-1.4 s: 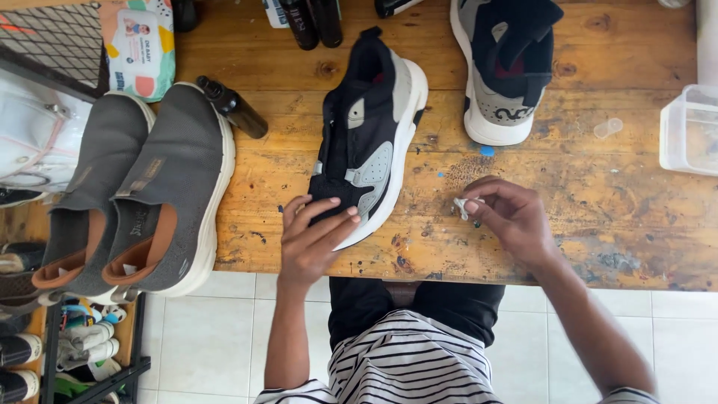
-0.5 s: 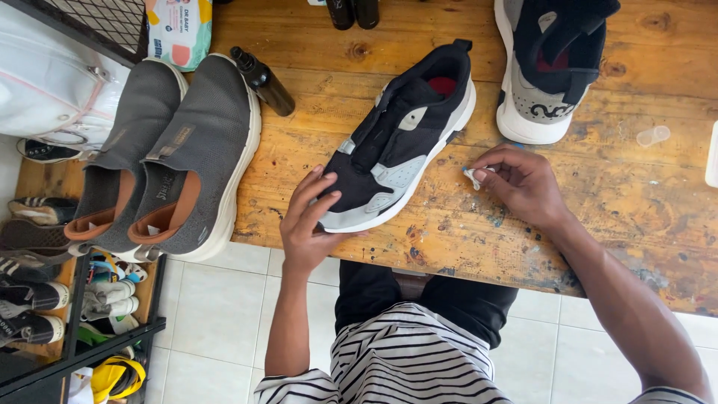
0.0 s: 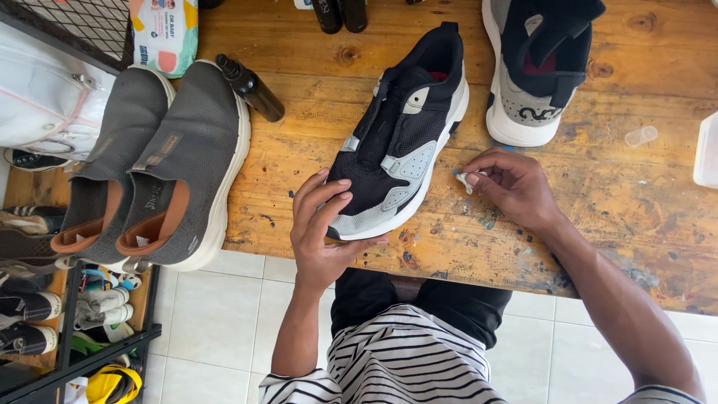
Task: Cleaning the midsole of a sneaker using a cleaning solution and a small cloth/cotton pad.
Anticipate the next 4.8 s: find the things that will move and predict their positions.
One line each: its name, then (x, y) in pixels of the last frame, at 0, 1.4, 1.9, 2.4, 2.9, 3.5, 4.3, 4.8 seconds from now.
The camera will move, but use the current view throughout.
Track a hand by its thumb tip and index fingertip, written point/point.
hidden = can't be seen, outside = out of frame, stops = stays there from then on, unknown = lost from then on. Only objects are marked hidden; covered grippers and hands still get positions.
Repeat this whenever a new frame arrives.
black and grey sneaker: (398, 137) (409, 175) stops
small white cloth wad: (464, 182) (507, 174) (543, 169) (553, 110) (548, 112) (552, 119) (555, 109) (562, 119)
left hand: (389, 232)/(352, 197) (442, 276)/(433, 233) (558, 232)/(545, 175) (522, 123)/(559, 87) (539, 104)/(531, 75) (561, 130)/(570, 92) (553, 124)/(551, 111) (564, 134)/(555, 117)
right hand: (467, 176)/(463, 169) (513, 176)/(508, 161) (552, 161)/(559, 149) (530, 142)/(553, 109) (559, 141)/(558, 125) (540, 145)/(559, 123) (548, 131)/(583, 116) (555, 147)/(563, 111)

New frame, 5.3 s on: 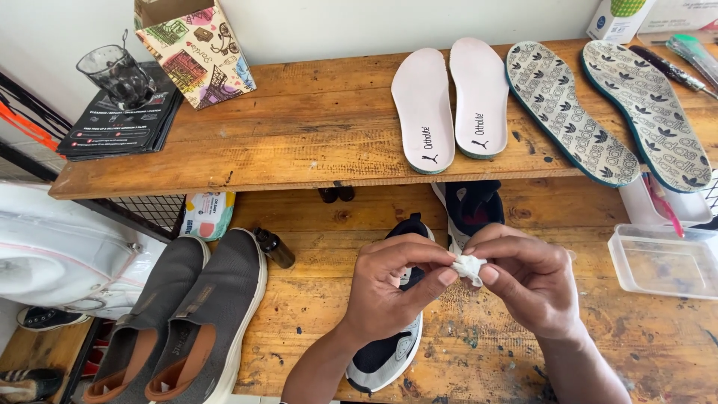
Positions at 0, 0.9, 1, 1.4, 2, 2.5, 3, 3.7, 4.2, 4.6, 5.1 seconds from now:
small white cloth wad: (469, 268) (461, 258) (456, 258) (459, 260) (457, 254) (457, 261) (466, 254) (471, 266) (474, 276) (483, 287) (480, 289)
left hand: (453, 274)/(456, 262) (468, 278)/(451, 258) (462, 272)/(448, 259) (454, 269)/(451, 258) (460, 269)/(449, 248) (451, 271)/(449, 255) (468, 280)/(459, 242) (458, 275)/(461, 262) (465, 274)/(453, 265) (473, 289)/(474, 280) (469, 294)/(471, 285)
right hand: (482, 272)/(468, 257) (461, 268)/(474, 254) (457, 269)/(469, 256) (469, 270)/(471, 257) (464, 265)/(471, 258) (472, 272)/(469, 261) (482, 255)/(476, 262) (467, 280)/(483, 264) (475, 285)/(480, 274) (487, 291)/(497, 287) (490, 300)/(494, 288)

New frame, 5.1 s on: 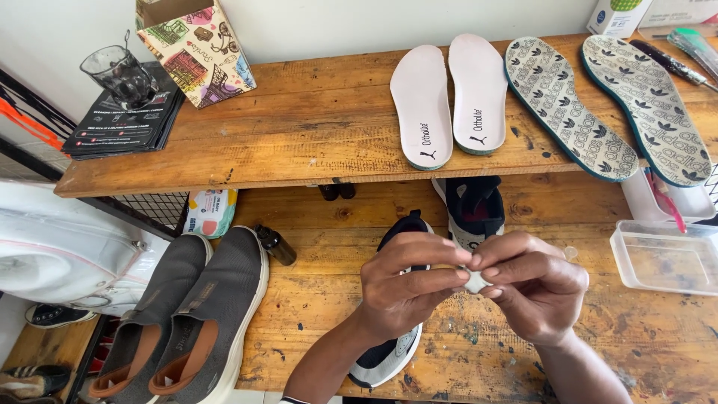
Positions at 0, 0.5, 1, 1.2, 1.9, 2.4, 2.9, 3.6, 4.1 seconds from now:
small white cloth wad: (475, 282) (461, 268) (475, 267) (470, 273) (462, 275) (466, 289) (461, 280) (483, 268) (482, 269)
left hand: (464, 286)/(465, 277) (455, 279)/(450, 267) (464, 283)/(467, 272) (466, 287)/(456, 271) (461, 288)/(454, 275) (462, 303)/(459, 292) (453, 288)/(452, 278) (421, 277)/(424, 265) (283, 226)/(277, 227)
right hand: (485, 293)/(489, 281) (464, 276)/(473, 273) (482, 275)/(489, 266) (478, 279)/(478, 270) (464, 279)/(476, 277) (473, 283)/(478, 290) (462, 280)/(470, 280) (476, 258)/(492, 270) (480, 268)/(494, 264)

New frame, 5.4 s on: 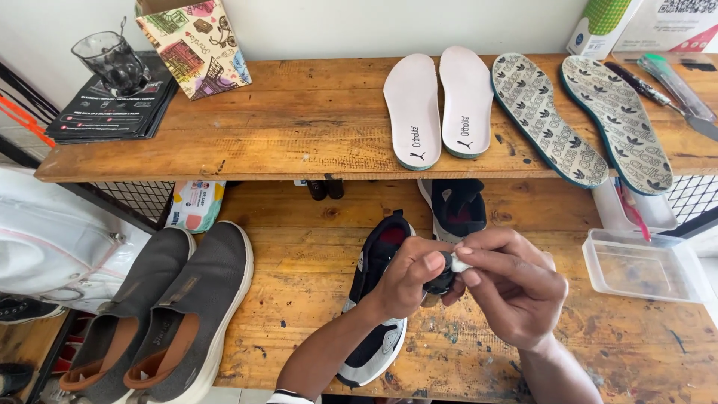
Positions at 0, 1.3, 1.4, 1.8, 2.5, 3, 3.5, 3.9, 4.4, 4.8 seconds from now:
left hand: (443, 256)/(457, 293) (423, 253)/(458, 280) (421, 240)/(455, 281) (440, 249)/(456, 284) (438, 252)/(450, 284) (437, 256)/(441, 287) stops
right hand: (465, 272)/(461, 256) (467, 266)/(470, 249) (462, 265)/(466, 251) (456, 266)/(461, 253) (448, 273)/(459, 259) stops

